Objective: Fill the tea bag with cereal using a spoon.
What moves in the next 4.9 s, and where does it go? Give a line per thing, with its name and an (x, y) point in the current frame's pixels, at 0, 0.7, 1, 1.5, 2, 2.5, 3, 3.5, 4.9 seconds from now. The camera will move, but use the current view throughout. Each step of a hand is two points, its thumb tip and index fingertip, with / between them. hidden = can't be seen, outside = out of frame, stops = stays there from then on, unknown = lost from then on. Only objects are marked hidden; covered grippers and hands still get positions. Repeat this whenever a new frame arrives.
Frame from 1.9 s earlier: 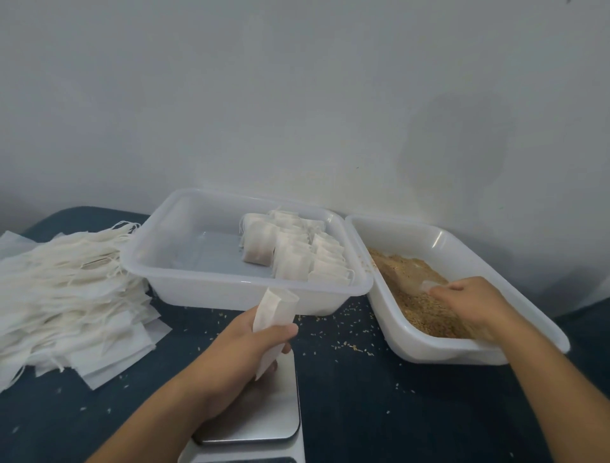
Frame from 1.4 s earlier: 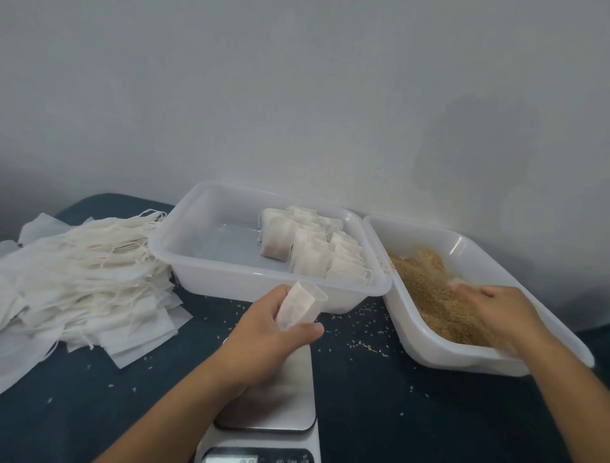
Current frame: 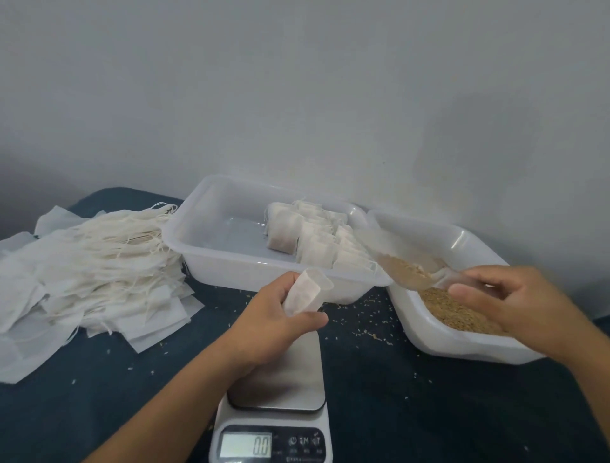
clear plastic scoop: (410, 264) (385, 292) (381, 288) (377, 277) (379, 255) (299, 223) (338, 199) (310, 247) (219, 325)
white drawstring tea bag: (305, 295) (311, 309) (311, 309) (309, 305) (299, 297) (291, 312) (316, 289) (236, 231) (266, 255)
left hand: (326, 314)/(320, 290) (327, 328)/(319, 305) (328, 327)/(319, 305) (328, 323)/(318, 304) (322, 310)/(317, 291) (321, 306)/(329, 309) (316, 303)/(330, 281) (237, 230)/(237, 231) (251, 244)/(267, 249)
right hand: (453, 294)/(444, 289) (434, 306)/(433, 295) (431, 295)/(426, 282) (420, 274)/(421, 264) (425, 279)/(444, 267) (303, 292)/(315, 283) (327, 273)/(344, 276) (295, 308)/(293, 325) (236, 404)/(241, 426)

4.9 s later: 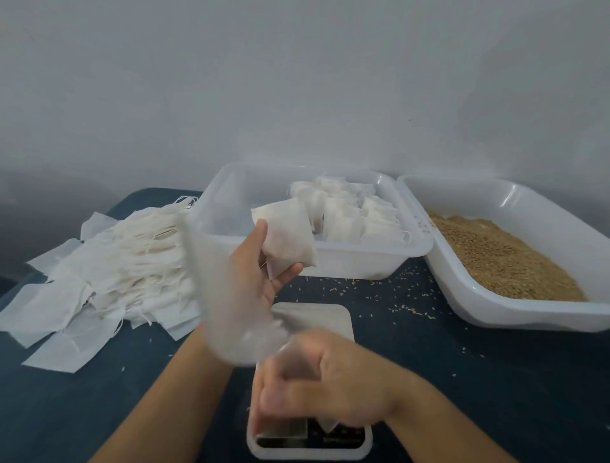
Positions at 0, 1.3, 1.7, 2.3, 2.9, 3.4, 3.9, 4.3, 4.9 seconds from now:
clear plastic scoop: (236, 310) (332, 216) (412, 171) (527, 277) (507, 234) (432, 243) (408, 238) (397, 208) (363, 175)
white drawstring tea bag: (285, 236) (346, 292) (332, 273) (334, 271) (335, 272) (330, 271) (333, 274) (328, 271) (331, 259)
left hand: (267, 226)/(285, 229) (353, 313)/(353, 282) (335, 294)/(331, 274) (342, 295)/(334, 274) (341, 295)/(335, 275) (332, 289)/(324, 281) (328, 291)/(326, 280) (333, 286)/(322, 281) (339, 288)/(330, 260)
right hand: (260, 388)/(267, 410) (353, 276)/(352, 252) (442, 213)/(431, 202) (564, 283)/(586, 289) (531, 250)/(546, 269) (478, 256)/(465, 246) (449, 237)/(434, 215) (445, 199)/(443, 187) (343, 247)/(361, 247)

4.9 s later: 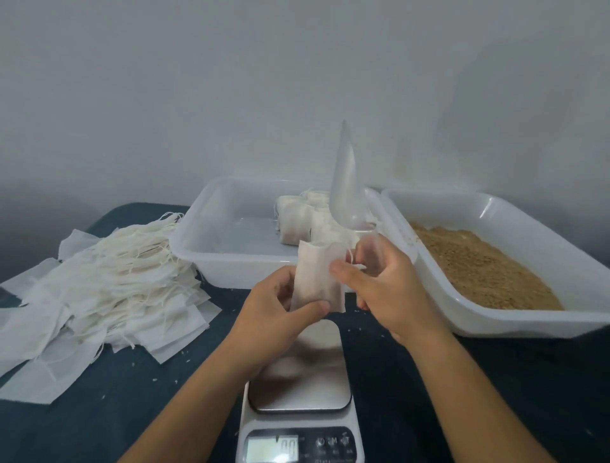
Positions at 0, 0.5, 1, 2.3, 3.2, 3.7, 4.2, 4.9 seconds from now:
clear plastic scoop: (349, 193) (357, 209) (306, 246) (329, 238) (367, 229) (365, 228) (362, 228) (340, 234)
white drawstring tea bag: (319, 276) (324, 296) (300, 340) (305, 332) stops
left hand: (328, 304)/(318, 276) (317, 295)/(309, 306) (279, 346)/(281, 339) (259, 298)/(255, 297) (292, 399)/(266, 390) (235, 409)/(219, 416) (276, 419)/(244, 419) (234, 320)/(230, 313)
right hand: (331, 263)/(348, 263) (345, 279)/(374, 290) (320, 318)/(341, 319) (333, 290)/(345, 295) (359, 267)/(372, 280) (359, 268)/(372, 280) (356, 269)/(370, 282) (341, 286)/(358, 293)

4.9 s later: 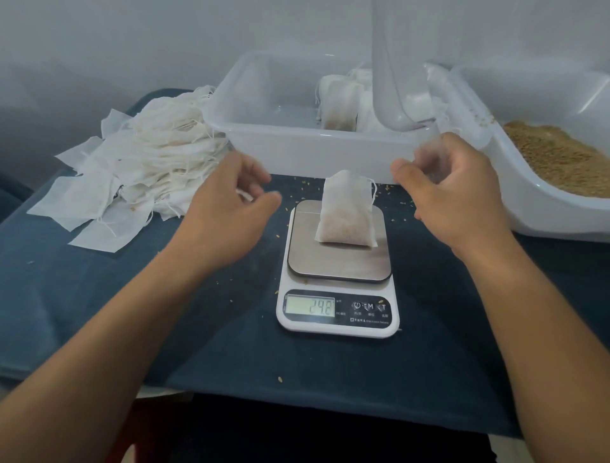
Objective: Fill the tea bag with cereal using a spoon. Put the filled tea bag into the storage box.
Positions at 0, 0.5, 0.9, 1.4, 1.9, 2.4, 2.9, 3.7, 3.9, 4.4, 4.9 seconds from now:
clear plastic scoop: (402, 88) (409, 99) (407, 100) (374, 119) (366, 103) (436, 53) (529, 33) (493, 48) (507, 45) (556, 88) hidden
white drawstring tea bag: (347, 209) (347, 209) (347, 209) (347, 209) (339, 189) (358, 141) (335, 76) (340, 114) stops
left hand: (273, 190)/(269, 180) (281, 162)/(278, 157) (282, 164)/(280, 160) (298, 167)/(296, 163) (356, 178)/(342, 133) (360, 127)/(357, 129) (333, 56)/(333, 61) (342, 87)/(347, 72) (352, 28)/(353, 10) (239, 153)/(236, 140) unknown
right hand: (394, 158)/(413, 167) (401, 154)/(419, 169) (400, 151)/(411, 161) (376, 168)/(374, 159) (366, 174)/(367, 143) (414, 131)/(422, 103) (496, 90)/(496, 70) (489, 107)/(511, 73) (509, 88)/(523, 63) (567, 120)/(585, 105) unknown

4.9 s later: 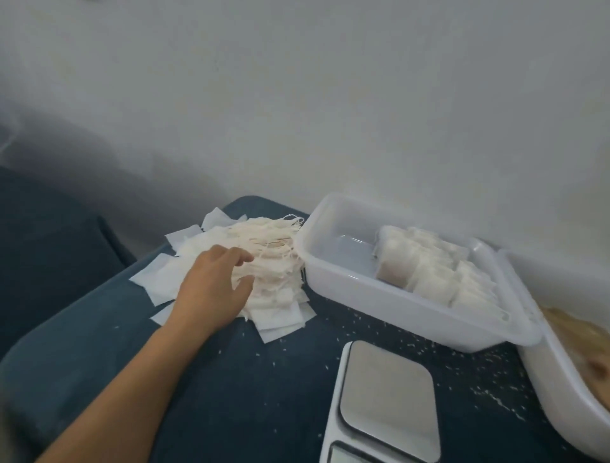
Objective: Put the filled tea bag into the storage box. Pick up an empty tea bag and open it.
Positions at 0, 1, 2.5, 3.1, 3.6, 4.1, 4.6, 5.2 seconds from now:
white drawstring tea bag: hidden hidden (419, 329) (431, 350) (444, 352) (432, 354) (442, 361) (442, 349)

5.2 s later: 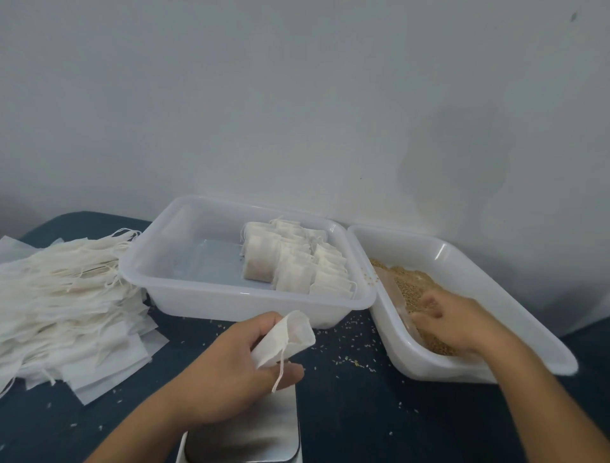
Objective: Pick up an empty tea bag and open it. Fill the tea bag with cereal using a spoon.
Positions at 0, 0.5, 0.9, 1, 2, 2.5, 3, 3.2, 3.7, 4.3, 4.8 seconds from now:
clear plastic scoop: (395, 296) (399, 298) (474, 318) (475, 324) (427, 281) (390, 298) (346, 344) (342, 348) (330, 350) (316, 346) (313, 342)
white drawstring tea bag: (283, 341) (282, 340) (283, 340) (283, 341) (278, 334) (273, 331) (277, 336) (279, 342) (283, 345) (281, 343) (276, 340)
left hand: (302, 369)/(291, 348) (301, 365)/(290, 346) (299, 364)/(292, 350) (299, 362)/(286, 354) (297, 357)/(288, 343) (285, 346)/(278, 340) (288, 347)/(279, 338) (293, 353)/(284, 335) (298, 356)/(290, 340) stops
right hand: (407, 314)/(418, 302) (408, 303)/(432, 329) (509, 313)/(519, 319) (514, 320)/(520, 323) (443, 297)/(445, 314) (432, 319)/(415, 305) (409, 353)/(386, 326) (399, 345)/(377, 326) (393, 342)/(368, 320) (392, 326)/(367, 308) (393, 319)/(369, 299)

